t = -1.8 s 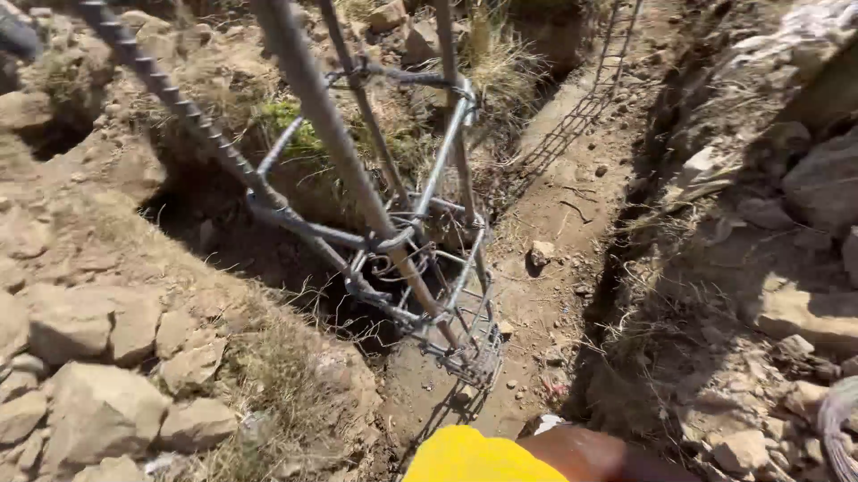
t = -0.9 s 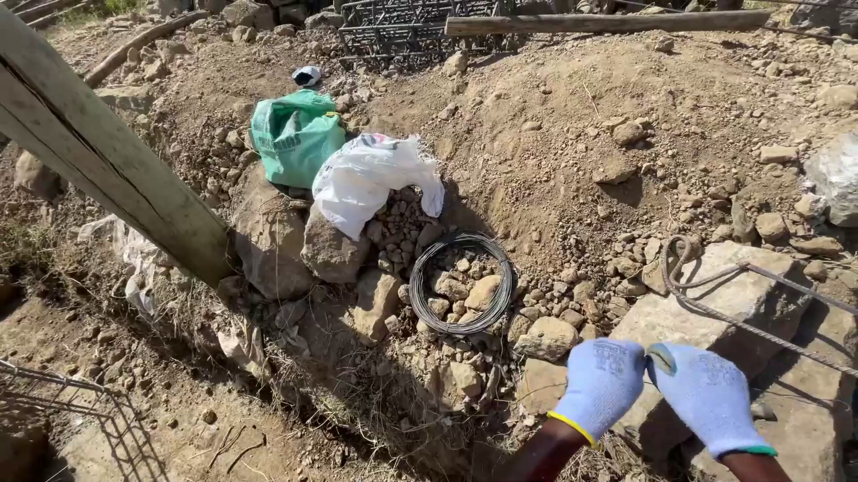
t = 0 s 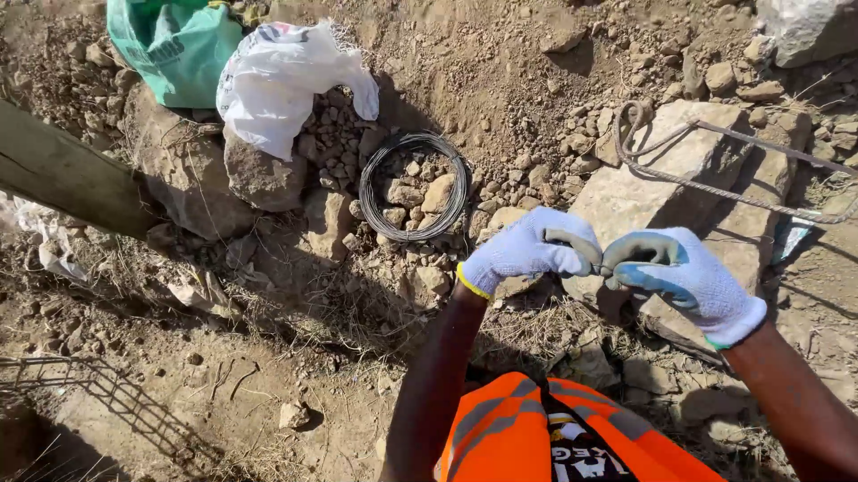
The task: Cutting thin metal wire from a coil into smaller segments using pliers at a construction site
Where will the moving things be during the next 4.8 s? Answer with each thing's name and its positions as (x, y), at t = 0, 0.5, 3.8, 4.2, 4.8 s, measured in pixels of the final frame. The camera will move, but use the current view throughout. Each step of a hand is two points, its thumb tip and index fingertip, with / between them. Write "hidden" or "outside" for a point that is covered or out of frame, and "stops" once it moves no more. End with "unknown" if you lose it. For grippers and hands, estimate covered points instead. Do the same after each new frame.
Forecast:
short piece of thin wire: (602, 270) (601, 276) hidden (603, 248) (595, 275)
left hand: (582, 268)/(597, 263) (585, 273)/(598, 271) (604, 257)/(606, 264) (593, 252)/(598, 243) (577, 277)/(587, 272)

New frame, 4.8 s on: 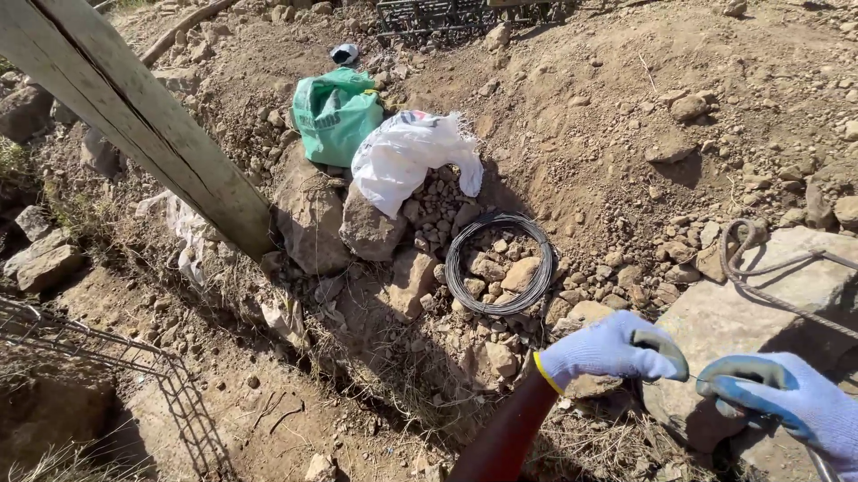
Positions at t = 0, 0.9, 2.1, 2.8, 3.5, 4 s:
left hand: (673, 373)/(684, 371) (679, 372)/(663, 373) (663, 371)/(655, 374) (709, 351)/(712, 357) (693, 360)/(681, 365) (741, 397)/(722, 414)
right hand: (710, 380)/(699, 401) (717, 385)/(714, 391) outside (838, 465)/(780, 402) (704, 399)/(689, 368) (763, 410)/(773, 394)

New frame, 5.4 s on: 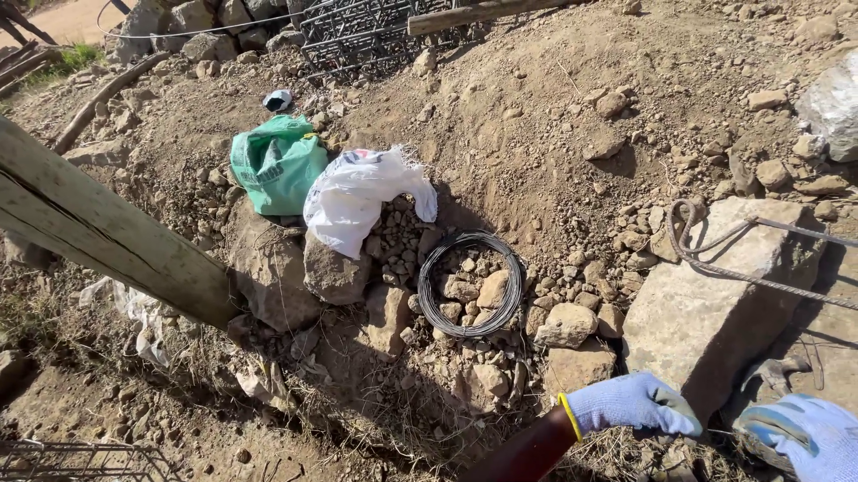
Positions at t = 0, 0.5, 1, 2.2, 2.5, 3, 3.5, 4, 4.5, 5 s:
short piece of thin wire: (717, 431) (702, 418) (680, 391) (667, 235) (673, 233) (716, 210) (704, 208) (683, 219) (679, 246) (673, 254)
left hand: (690, 433)/(697, 430) (692, 421)/(695, 421) (657, 388)/(652, 390) (651, 236)/(662, 241) (648, 230)/(654, 239) (700, 215)/(716, 224) (694, 206)/(697, 208) (680, 203)/(677, 205) (663, 249)/(668, 245) (662, 253)/(668, 254)
right hand: (751, 428)/(731, 407) (733, 426)/(714, 425) (707, 411)/(704, 385) (688, 240)/(684, 228) (699, 237)/(699, 222) (734, 206)/(725, 203) (707, 192)/(715, 190) (699, 223)/(704, 220) (709, 231)/(719, 229) (727, 230)/(693, 235)

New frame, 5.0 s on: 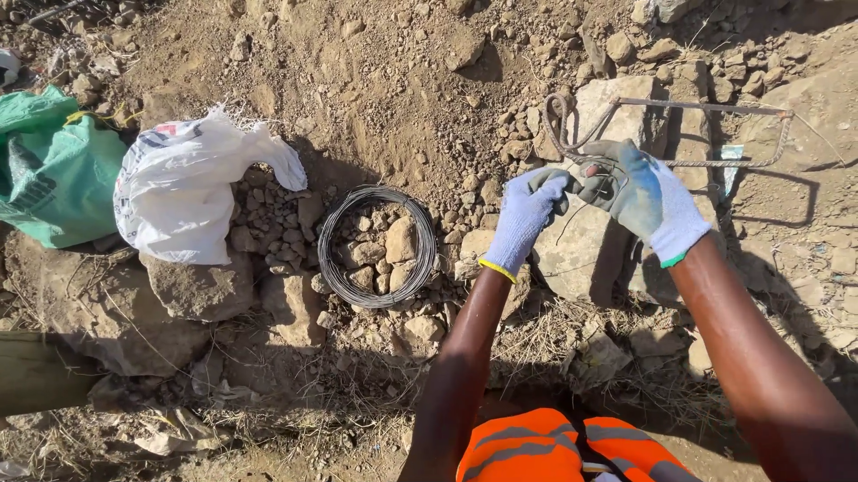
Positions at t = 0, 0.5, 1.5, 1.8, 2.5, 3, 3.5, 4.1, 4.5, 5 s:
metal claw hammer: (677, 251) (677, 251) (677, 251) (677, 251) (677, 251) (677, 251) (676, 250) (673, 162) (673, 152) (699, 138)
short piece of thin wire: (575, 175) (572, 177) (602, 219) (660, 139) (658, 142) (663, 140) (657, 137) (633, 160) (632, 159) (648, 153)
left hand: (563, 175)/(569, 175) (568, 181)/(572, 176) (578, 234)/(581, 232) (623, 157)/(613, 169) (609, 170)/(605, 183) (617, 168)/(600, 185) (621, 164)/(619, 175) (620, 166)/(613, 181) (619, 165)/(610, 180) (618, 168)/(606, 182)
right hand: (625, 142)/(590, 150) (592, 173)/(590, 164) (633, 177)/(633, 182) (701, 109)/(694, 105) (737, 115)/(712, 112) (720, 206)/(707, 201) (670, 268)/(678, 266) (689, 184)/(692, 172) (695, 167)/(686, 167) (716, 180)/(724, 156)

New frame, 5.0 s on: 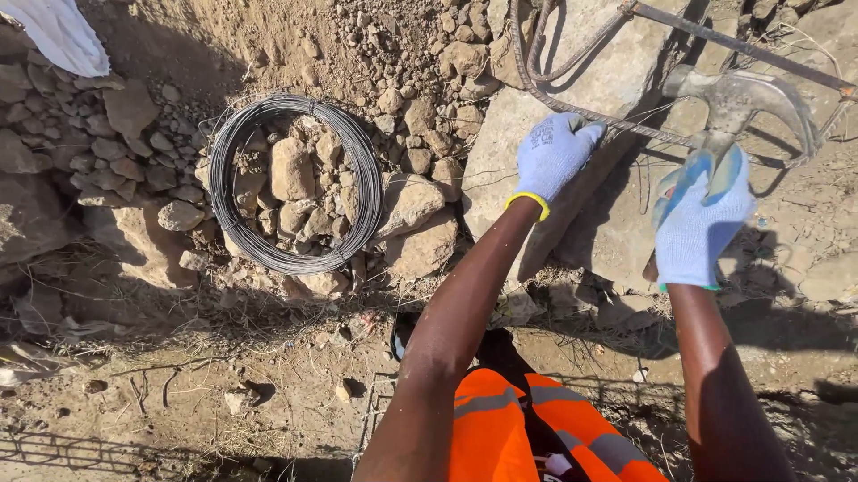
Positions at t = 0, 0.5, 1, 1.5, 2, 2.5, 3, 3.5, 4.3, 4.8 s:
metal claw hammer: (724, 131) (691, 129) (649, 234) (619, 240) (613, 271) stops
short piece of thin wire: (641, 114) (618, 117) (658, 107) (657, 104) (604, 189) (547, 213) (584, 174) (551, 157) (579, 168) hidden
left hand: (594, 124)/(573, 143) (597, 124)/(575, 145) (599, 135)/(589, 150) (577, 155)/(572, 151) (575, 200)/(575, 210) (541, 198)/(541, 181) (563, 214)/(548, 210) (542, 185)/(540, 184) (533, 186)/(535, 183) (456, 159)/(451, 143)
right hand: (711, 177)/(735, 145) (682, 132)/(675, 146) (646, 244)/(656, 241) (606, 251)/(626, 246) (614, 174)/(608, 178) (565, 206)/(555, 220) (572, 196)/(587, 210) (556, 172)/(569, 158) (584, 167)/(591, 196) (640, 195)/(647, 195)

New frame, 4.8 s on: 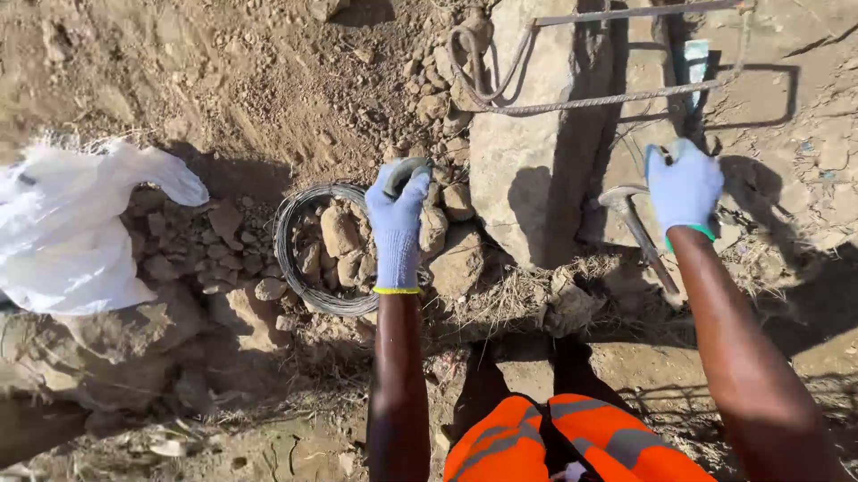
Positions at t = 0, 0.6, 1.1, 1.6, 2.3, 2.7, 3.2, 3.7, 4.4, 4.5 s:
coil of dark metal wire: (335, 249) (334, 252) (312, 249) (404, 206) (426, 211) stops
left hand: (429, 175)/(426, 167) (397, 220)/(365, 223) (325, 221)/(330, 242) (443, 155)/(427, 195) (627, 147)/(626, 143) (592, 143)/(597, 136) (564, 117)/(561, 116) (554, 118)/(556, 122) (575, 118)/(576, 120) (572, 119)/(579, 125)
right hand: (635, 165)/(645, 163) (415, 210)/(422, 237) (544, 118)/(534, 142) (802, 45)/(773, 79) (738, 51)/(763, 110) (618, 126)/(618, 118) (586, 103)/(589, 96) (570, 118)/(580, 109) (575, 121)/(584, 126) (580, 118)/(589, 121)

